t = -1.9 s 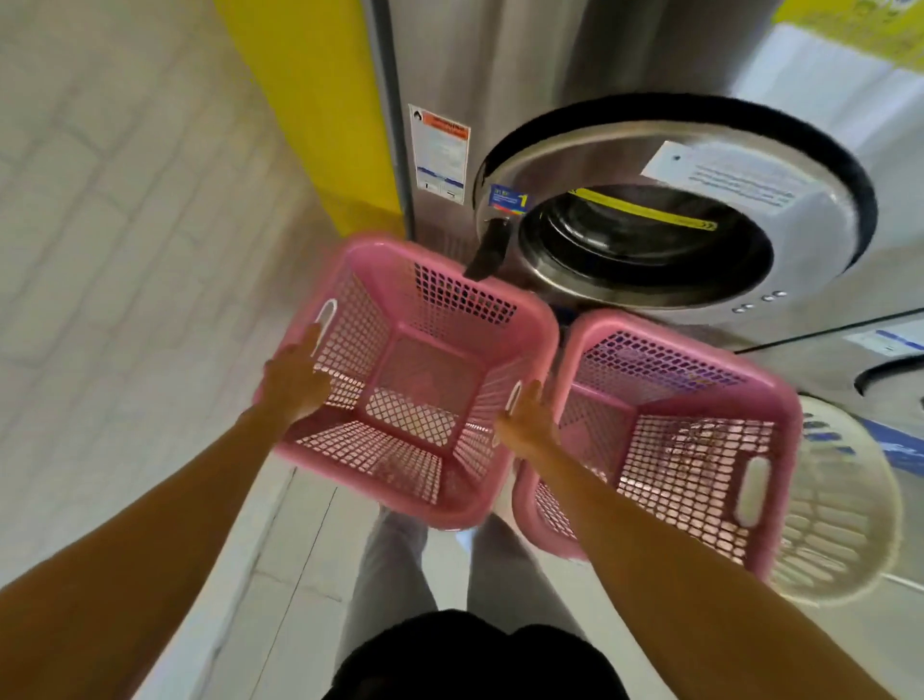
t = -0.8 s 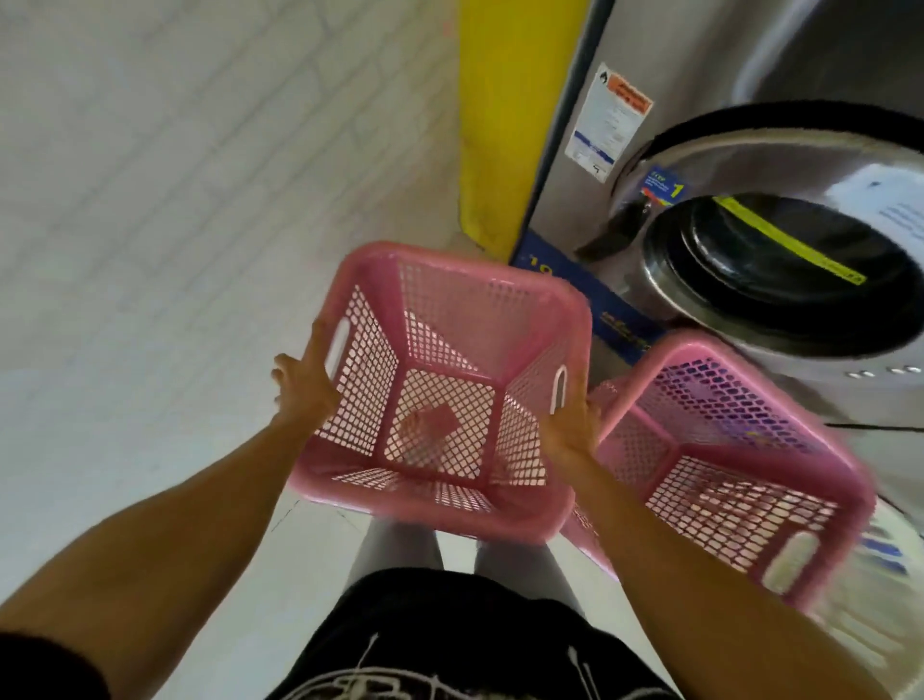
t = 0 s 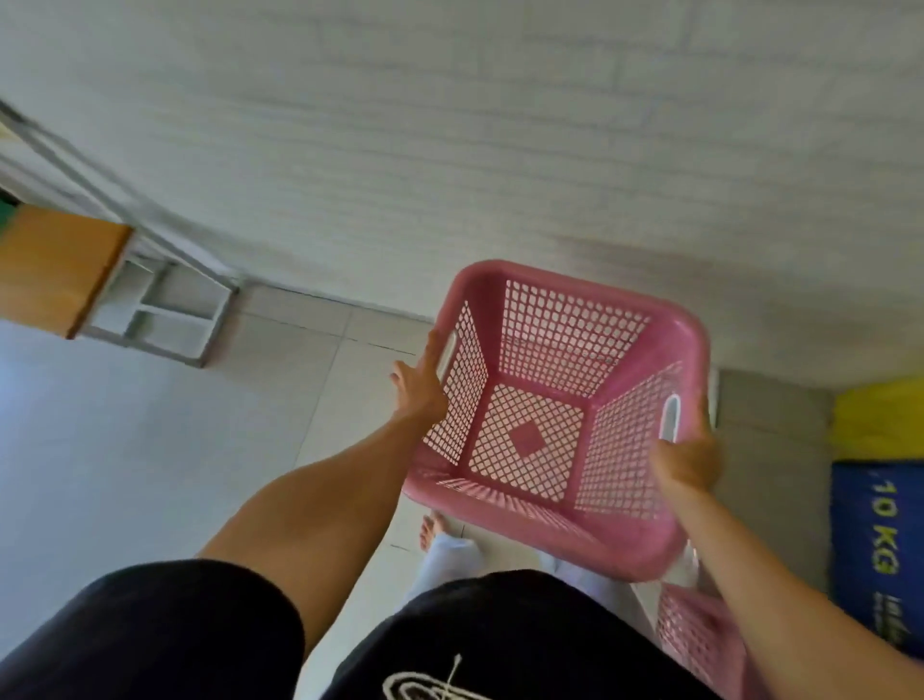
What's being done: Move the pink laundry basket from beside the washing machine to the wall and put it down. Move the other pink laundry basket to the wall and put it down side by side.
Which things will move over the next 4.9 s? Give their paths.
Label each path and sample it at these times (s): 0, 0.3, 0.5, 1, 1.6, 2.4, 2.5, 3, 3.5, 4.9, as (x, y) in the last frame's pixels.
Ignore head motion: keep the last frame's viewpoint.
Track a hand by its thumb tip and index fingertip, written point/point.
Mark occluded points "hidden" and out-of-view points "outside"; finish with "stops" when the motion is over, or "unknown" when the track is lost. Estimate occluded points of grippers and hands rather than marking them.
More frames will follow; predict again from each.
pink laundry basket: (552, 419) (430, 387) (358, 365) (266, 337) (243, 328) (241, 332) (230, 329) (230, 321) stops
left hand: (424, 394)/(435, 327) (289, 383)/(284, 316) (220, 361)/(197, 303) (129, 329)/(113, 283) (136, 297)/(120, 278) (140, 320)/(138, 284) (149, 318)/(150, 280) (205, 315)/(235, 287) (437, 425)/(476, 412) outside
right hand: (668, 432)/(693, 388) (517, 396)/(537, 337) (434, 366)/(444, 302) (312, 323)/(316, 271) (272, 325)/(283, 289) (255, 340)/(278, 309) (243, 336)/(265, 318) (261, 333)/(297, 319) (486, 464)/(525, 461) outside

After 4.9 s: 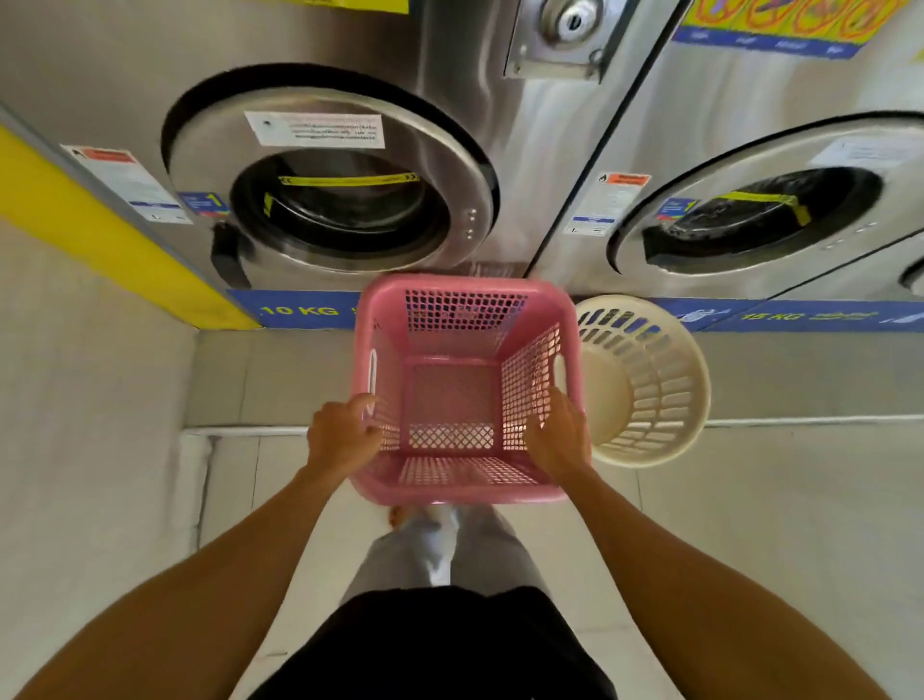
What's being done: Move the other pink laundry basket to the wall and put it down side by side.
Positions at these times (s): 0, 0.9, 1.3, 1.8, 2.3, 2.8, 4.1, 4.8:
pink laundry basket: (465, 390) (451, 417) (432, 440) (290, 610) outside outside outside outside
left hand: (374, 431)/(376, 403) (354, 412)/(339, 359) (301, 499)/(261, 448) outside outside outside outside outside
right hand: (534, 413)/(542, 390) (565, 390)/(571, 345) (526, 386)/(508, 332) (312, 538)/(258, 503) outside outside outside outside

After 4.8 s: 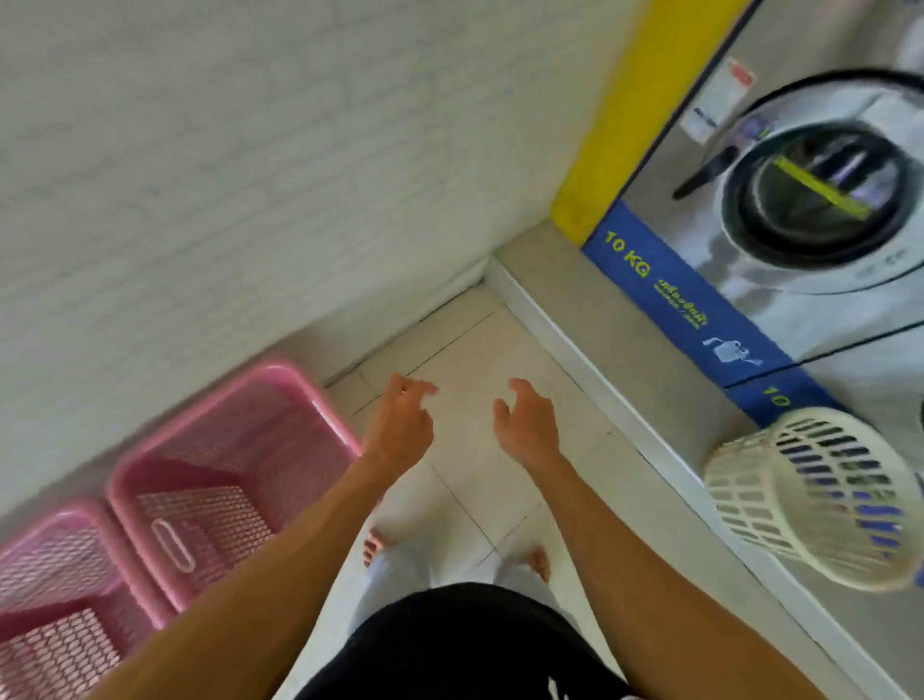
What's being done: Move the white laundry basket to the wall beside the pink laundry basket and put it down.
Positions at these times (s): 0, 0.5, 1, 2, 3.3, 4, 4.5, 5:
round white laundry basket: (823, 498) (823, 498) (823, 498) (841, 495) (832, 466) (645, 436) (525, 395) (453, 362)
left hand: (416, 413)/(432, 391) (721, 441)/(737, 429) (855, 469)/(868, 470) (802, 455)/(800, 441) (802, 453)/(785, 399) (596, 514)/(558, 446) (473, 478)/(426, 428) (400, 435)/(357, 404)
right hand: (500, 401)/(511, 382) (804, 487)/(809, 473) outside (886, 572)/(912, 573) outside (761, 401)/(759, 353) (614, 339)/(604, 294) (504, 306)/(488, 272)

